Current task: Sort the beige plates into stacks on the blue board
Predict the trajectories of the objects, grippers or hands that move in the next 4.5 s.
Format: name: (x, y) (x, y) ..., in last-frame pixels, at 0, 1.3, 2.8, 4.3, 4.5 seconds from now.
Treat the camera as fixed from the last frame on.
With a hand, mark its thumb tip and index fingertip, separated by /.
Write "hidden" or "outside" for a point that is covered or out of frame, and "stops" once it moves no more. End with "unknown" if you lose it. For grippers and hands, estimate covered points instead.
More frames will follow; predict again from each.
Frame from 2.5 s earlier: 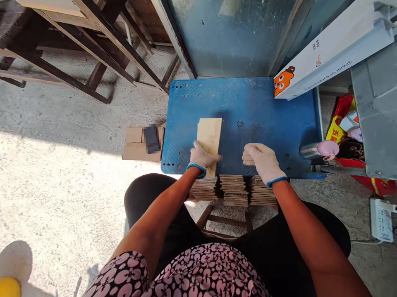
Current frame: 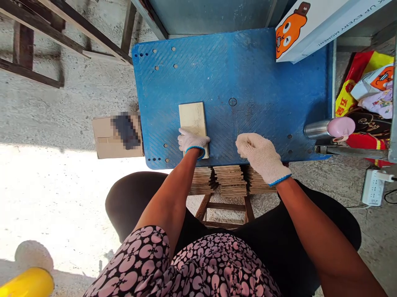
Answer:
beige rectangular plate: (194, 130) (193, 141) stops
left hand: (208, 140)/(179, 130) (210, 211)/(208, 196) (203, 204)/(203, 198) (196, 208)/(200, 201) (195, 202)/(198, 194)
right hand: (239, 143)/(238, 149) (236, 146)/(236, 148) (233, 149)/(234, 151) (217, 199)/(218, 193) (210, 212)/(210, 205)

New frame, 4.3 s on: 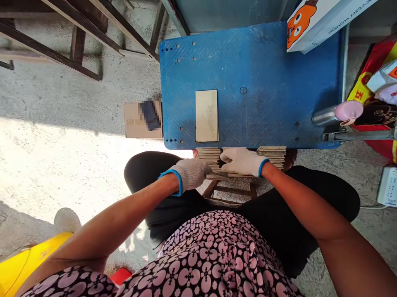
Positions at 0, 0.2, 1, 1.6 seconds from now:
beige rectangular plate: (213, 176) (207, 171) (225, 129) (213, 123)
left hand: (204, 176)/(208, 173) (204, 167)/(207, 163) (236, 154)/(205, 124) (229, 135)/(205, 120)
right hand: (223, 169)/(224, 165) (217, 178)/(217, 175) (233, 130)/(236, 135) (246, 111)/(243, 115)

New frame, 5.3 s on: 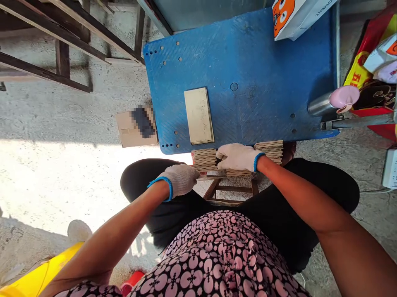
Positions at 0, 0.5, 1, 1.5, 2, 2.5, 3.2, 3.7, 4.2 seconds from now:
beige rectangular plate: (208, 177) (201, 167) (213, 131) (208, 122) (195, 114) stops
left hand: (194, 182)/(197, 181) (191, 161)/(191, 159) unknown
right hand: (219, 167)/(220, 162) (209, 168)/(211, 167) (222, 128)/(219, 131) (231, 111)/(230, 116) (235, 105)/(236, 113) (235, 109)/(234, 115) (233, 110)/(232, 115) unknown

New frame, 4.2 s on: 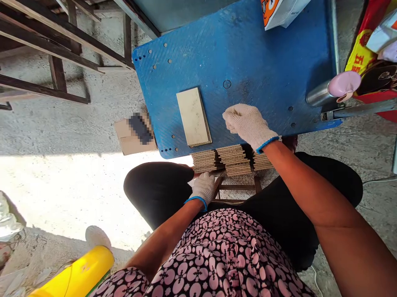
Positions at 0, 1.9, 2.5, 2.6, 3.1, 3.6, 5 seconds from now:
beige rectangular plate: hidden (206, 127) (188, 114) (186, 114) (190, 115) stops
left hand: (211, 189)/(213, 180) (225, 161)/(191, 135) (207, 131)/(181, 117) (203, 129)/(180, 118) (204, 130)/(180, 120) (206, 129)/(181, 118) (219, 193)/(211, 171)
right hand: (223, 114)/(224, 120) (212, 126)/(209, 128) (221, 107)/(224, 113) (221, 107)/(225, 113) (223, 112)/(223, 117) (222, 113)/(223, 119) (218, 118)/(222, 123)

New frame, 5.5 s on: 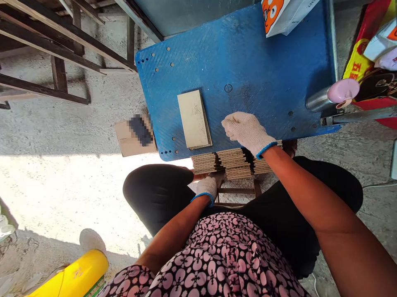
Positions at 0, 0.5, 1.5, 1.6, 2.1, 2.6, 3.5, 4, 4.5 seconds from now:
beige rectangular plate: hidden (214, 182) (208, 145) (210, 137) (218, 128) (189, 122) (192, 120) stops
right hand: (222, 123)/(225, 127) (220, 134)/(225, 141) (213, 143)/(219, 148) (216, 134)/(221, 140) (221, 123)/(227, 131) (225, 112)/(228, 118) (222, 122)/(223, 127) (221, 124)/(223, 129) (220, 124)/(223, 132)

